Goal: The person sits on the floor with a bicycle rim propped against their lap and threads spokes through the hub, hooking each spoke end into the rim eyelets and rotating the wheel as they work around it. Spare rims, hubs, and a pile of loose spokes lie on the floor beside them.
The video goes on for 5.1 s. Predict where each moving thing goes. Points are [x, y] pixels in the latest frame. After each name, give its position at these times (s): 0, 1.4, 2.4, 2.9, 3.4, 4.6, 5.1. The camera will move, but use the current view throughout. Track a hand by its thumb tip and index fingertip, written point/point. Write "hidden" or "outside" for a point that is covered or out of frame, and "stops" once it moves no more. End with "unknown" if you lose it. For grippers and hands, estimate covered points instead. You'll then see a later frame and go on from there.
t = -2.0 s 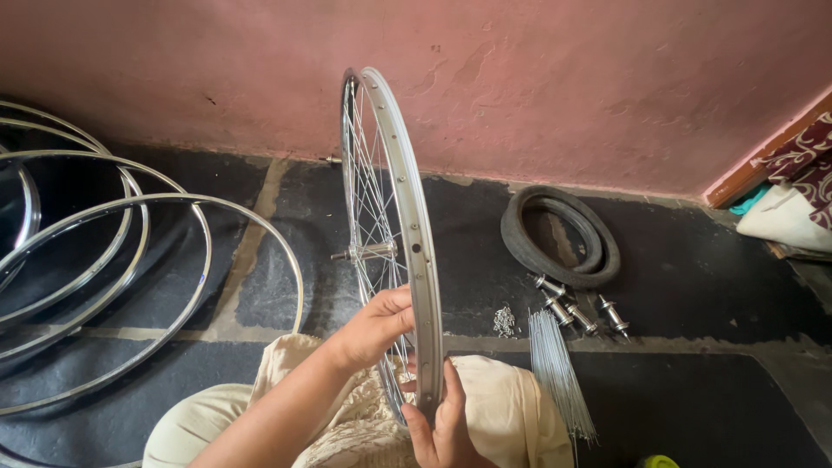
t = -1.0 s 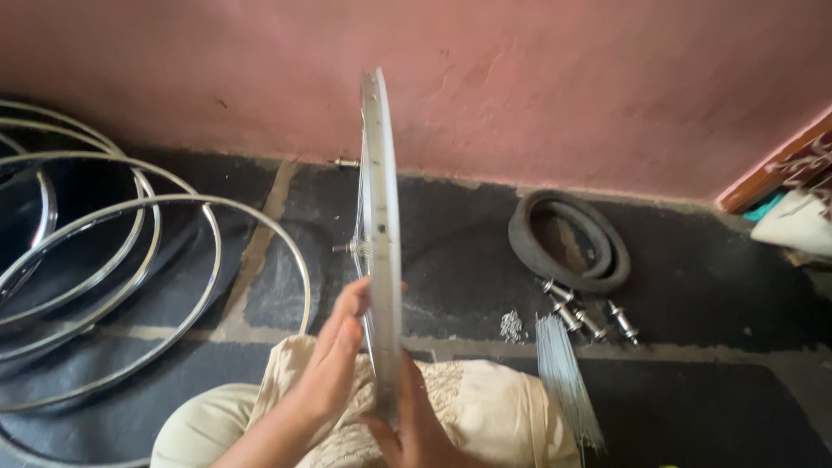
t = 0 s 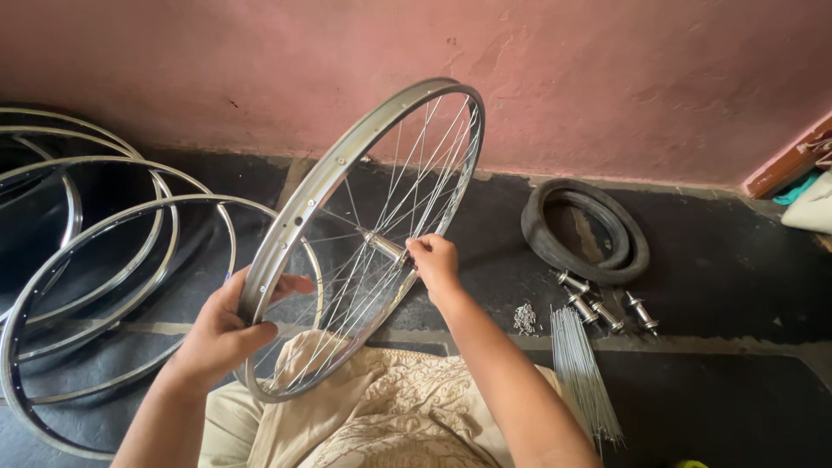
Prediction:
silver spoked bicycle wheel: [370, 242] [366, 244] [367, 240] [364, 244] [367, 247] [350, 257] [357, 240]
left hand: [270, 335]/[288, 284] [270, 343]/[280, 298] [295, 344]/[306, 288] [309, 352]/[319, 301] [318, 368]/[328, 323] [295, 399]/[318, 339] [290, 377]/[315, 304]
right hand: [408, 243]/[410, 247] [419, 210]/[424, 218] [398, 252]/[391, 242] [371, 261]/[340, 234] [369, 243]/[378, 247] [359, 316]/[353, 304] [513, 316]/[518, 308]

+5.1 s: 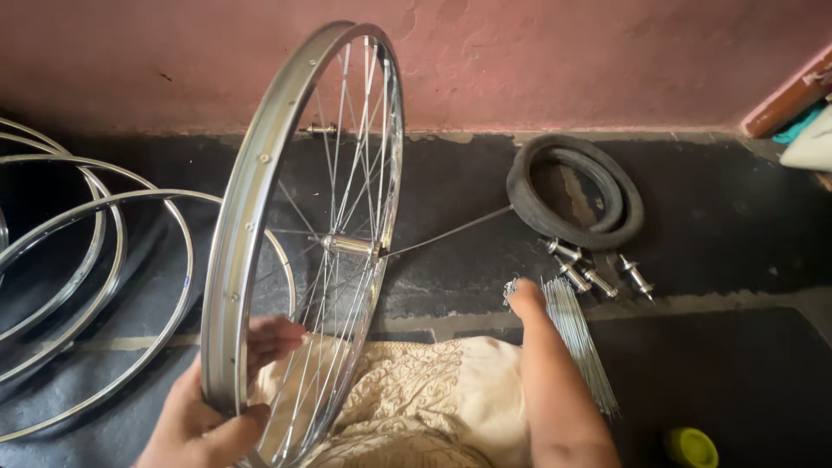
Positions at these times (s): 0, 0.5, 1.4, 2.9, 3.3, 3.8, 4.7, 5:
silver spoked bicycle wheel: [318, 244] [323, 216] [341, 229] [367, 260] [376, 264] [365, 274] [364, 269] [367, 266]
left hand: [254, 416]/[277, 325] [242, 350]/[271, 254] [323, 340]/[332, 277] [410, 324]/[421, 325] [420, 328]/[429, 324] [416, 326]/[428, 317] [419, 341]/[439, 329] [419, 339]/[441, 332]
right hand: [507, 289]/[511, 279] [534, 285]/[534, 290] [483, 289]/[481, 289] [431, 449]/[431, 443] [471, 361]/[472, 349] [428, 357]/[423, 345] [430, 381]/[425, 368] [433, 374]/[428, 359]

